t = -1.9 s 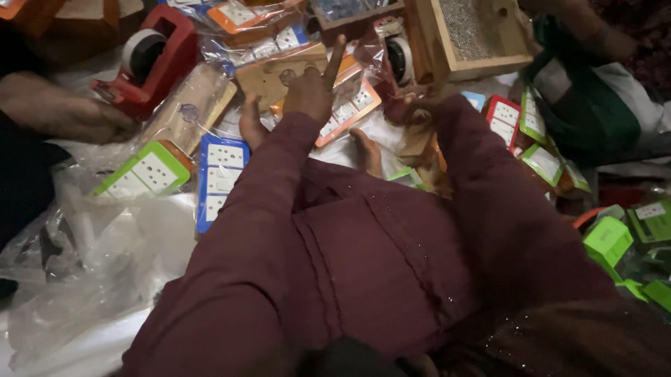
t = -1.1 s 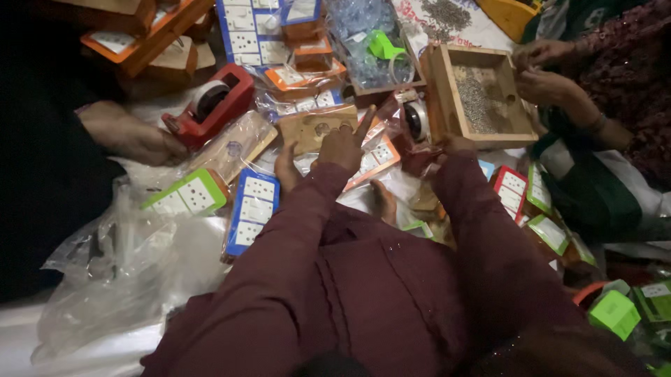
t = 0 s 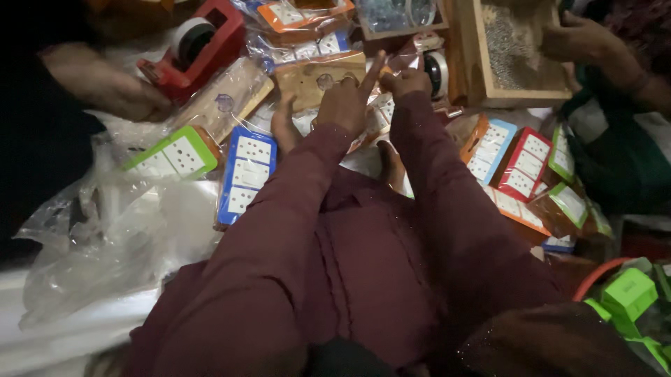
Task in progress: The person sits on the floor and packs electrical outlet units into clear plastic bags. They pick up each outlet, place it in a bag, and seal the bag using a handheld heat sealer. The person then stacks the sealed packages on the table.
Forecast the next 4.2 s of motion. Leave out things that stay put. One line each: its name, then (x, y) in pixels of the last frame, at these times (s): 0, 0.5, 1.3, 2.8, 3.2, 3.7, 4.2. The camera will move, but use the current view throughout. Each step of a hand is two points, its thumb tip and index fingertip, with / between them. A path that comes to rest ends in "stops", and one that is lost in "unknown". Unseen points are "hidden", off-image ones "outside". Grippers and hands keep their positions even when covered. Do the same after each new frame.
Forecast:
left hand: (368, 106)/(379, 48) (371, 100)/(368, 44) (379, 106)/(379, 53) (347, 120)/(356, 82) (350, 133)/(355, 84) (349, 127)/(352, 82) (351, 117)/(354, 76)
right hand: (382, 75)/(386, 78) (381, 87)/(382, 87) (407, 119)/(399, 77) (433, 111)/(438, 74) (439, 114)/(443, 88) (453, 127)/(457, 114) (384, 98)/(384, 95)

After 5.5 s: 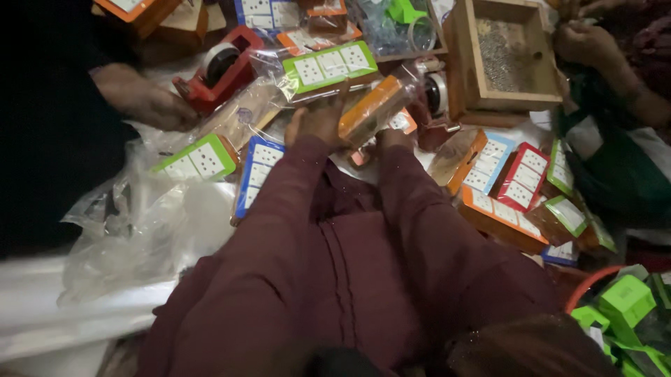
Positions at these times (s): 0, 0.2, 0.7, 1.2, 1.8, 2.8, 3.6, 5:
orange outlet box in clear bag: (372, 110) (378, 116) (382, 119) (372, 123) (373, 138) (391, 168) (360, 165) (401, 159)
left hand: (349, 145)/(347, 79) (352, 149)/(360, 86) (350, 148)/(351, 98) (376, 130)/(369, 117) (388, 141)/(374, 112) (402, 171)/(391, 157) (366, 152)/(371, 135) (406, 152)/(404, 131)
right hand: (367, 148)/(378, 140) (402, 106)/(414, 106) (411, 75)/(415, 85) (366, 135)/(384, 122) (375, 119)/(389, 118) (389, 158)/(401, 159) (358, 167)/(363, 154) (425, 141)/(432, 143)

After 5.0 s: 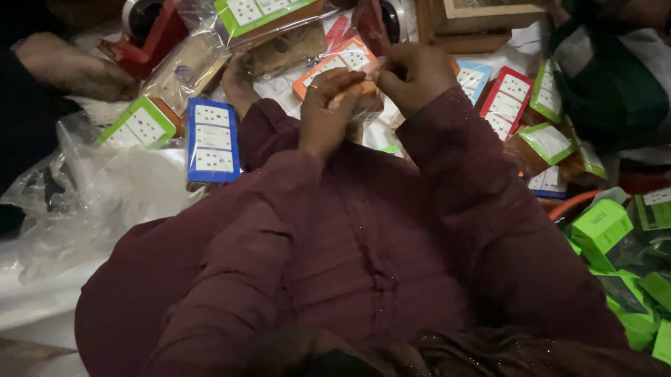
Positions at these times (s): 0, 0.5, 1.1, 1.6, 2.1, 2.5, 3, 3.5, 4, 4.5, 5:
orange outlet box in clear bag: (356, 102) (358, 95) (358, 102) (350, 95) (342, 97) (341, 93) (346, 92) (341, 94) (355, 96) (350, 100) (348, 83)
left hand: (361, 93)/(356, 70) (372, 109)/(359, 55) (379, 115)/(354, 52) (365, 127)/(324, 45) (356, 108)/(314, 35) (354, 100)/(309, 40) (346, 93)/(298, 37) (338, 88)/(294, 33) (357, 95)/(334, 37) (362, 95)/(356, 56) (363, 97)/(355, 60)
right hand: (378, 77)/(388, 79) (370, 79)/(373, 78) (366, 93)/(362, 89) (365, 118)/(356, 72) (370, 104)/(335, 72) (363, 93)/(343, 62) (358, 87)/(359, 71) (362, 101)/(350, 80) (371, 89)/(364, 80) (456, 27)/(451, 21) (415, 64)/(412, 55)

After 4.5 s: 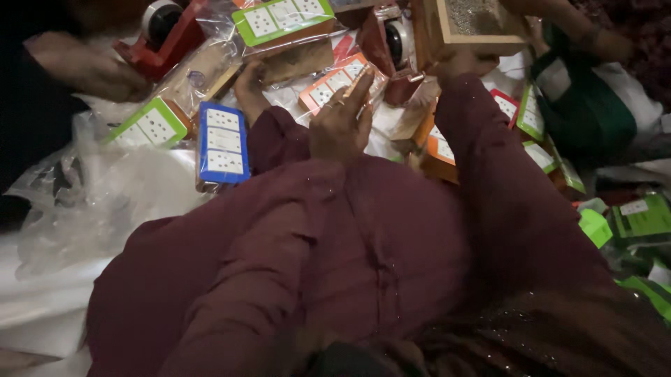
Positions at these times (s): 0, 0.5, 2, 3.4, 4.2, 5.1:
orange outlet box in clear bag: (359, 110) (358, 95) (355, 85) (357, 99) (338, 96) (322, 91)
orange-faced wooden outlet box: (415, 120) (415, 120) (415, 120) (468, 90) outside outside
left hand: (369, 107)/(368, 70) (370, 108)/(367, 74) (360, 97)/(346, 59) (374, 112)/(339, 58) (330, 114)/(307, 61) (326, 106)/(297, 53)
right hand: (451, 51)/(447, 46) (415, 82)/(412, 74) (364, 79)/(372, 93) (437, 103)/(451, 96) outside outside

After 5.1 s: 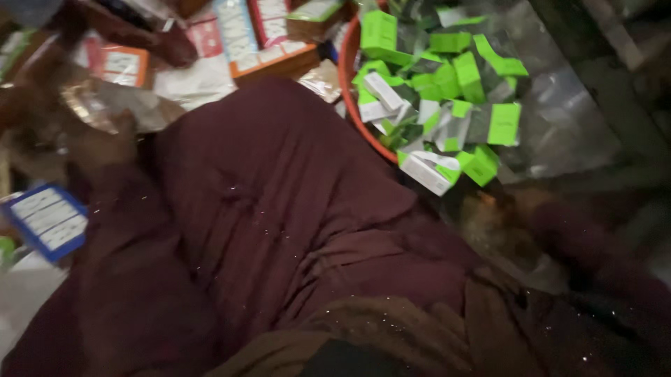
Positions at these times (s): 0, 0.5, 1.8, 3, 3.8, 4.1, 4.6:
orange outlet box in clear bag: (110, 105) (121, 95) (125, 71) (138, 81) (141, 77) (139, 79) (138, 71)
left hand: (129, 114)/(48, 93) (149, 100)/(53, 73) (141, 115)/(63, 82) (168, 109)/(98, 92) (172, 104)/(103, 90) (171, 103)/(90, 94) (159, 104)/(84, 92)
right hand: (505, 190)/(517, 180) (445, 144)/(452, 134) (111, 15)/(130, 23) (157, 8)/(163, 16) (187, 51)/(190, 46) (135, 35)/(141, 40) (152, 109)/(154, 97)

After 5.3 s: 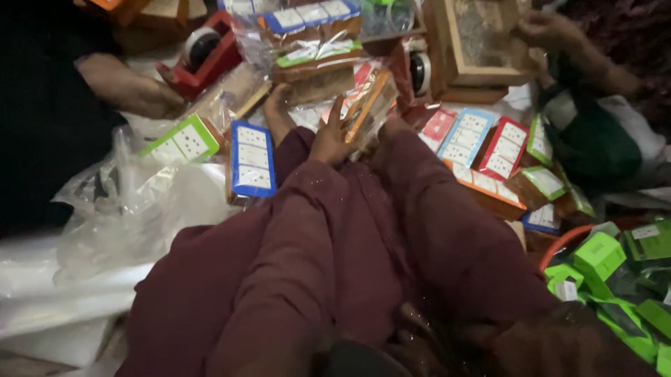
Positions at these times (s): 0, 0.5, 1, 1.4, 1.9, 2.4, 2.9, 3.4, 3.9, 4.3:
orange outlet box in clear bag: (369, 108) (377, 115) (380, 118) (378, 119) (381, 118) (381, 110) (365, 104) (366, 108) (381, 110) (387, 109)
left hand: (367, 138)/(342, 81) (360, 140)/(363, 94) (367, 139)/(369, 91) (369, 136)/(368, 93) (372, 137)/(370, 89) (370, 132)/(365, 85) (359, 119)/(341, 78) (361, 127)/(355, 83) (369, 134)/(374, 89) (372, 125)/(379, 89)
right hand: (362, 130)/(375, 113) (436, 90)/(443, 77) (424, 109)/(427, 104) (431, 125)/(435, 121) (414, 107)/(410, 111) (367, 109)/(375, 115) (364, 106)/(368, 113) (431, 94)/(432, 100) (424, 94)/(419, 95) (424, 128)/(434, 110)

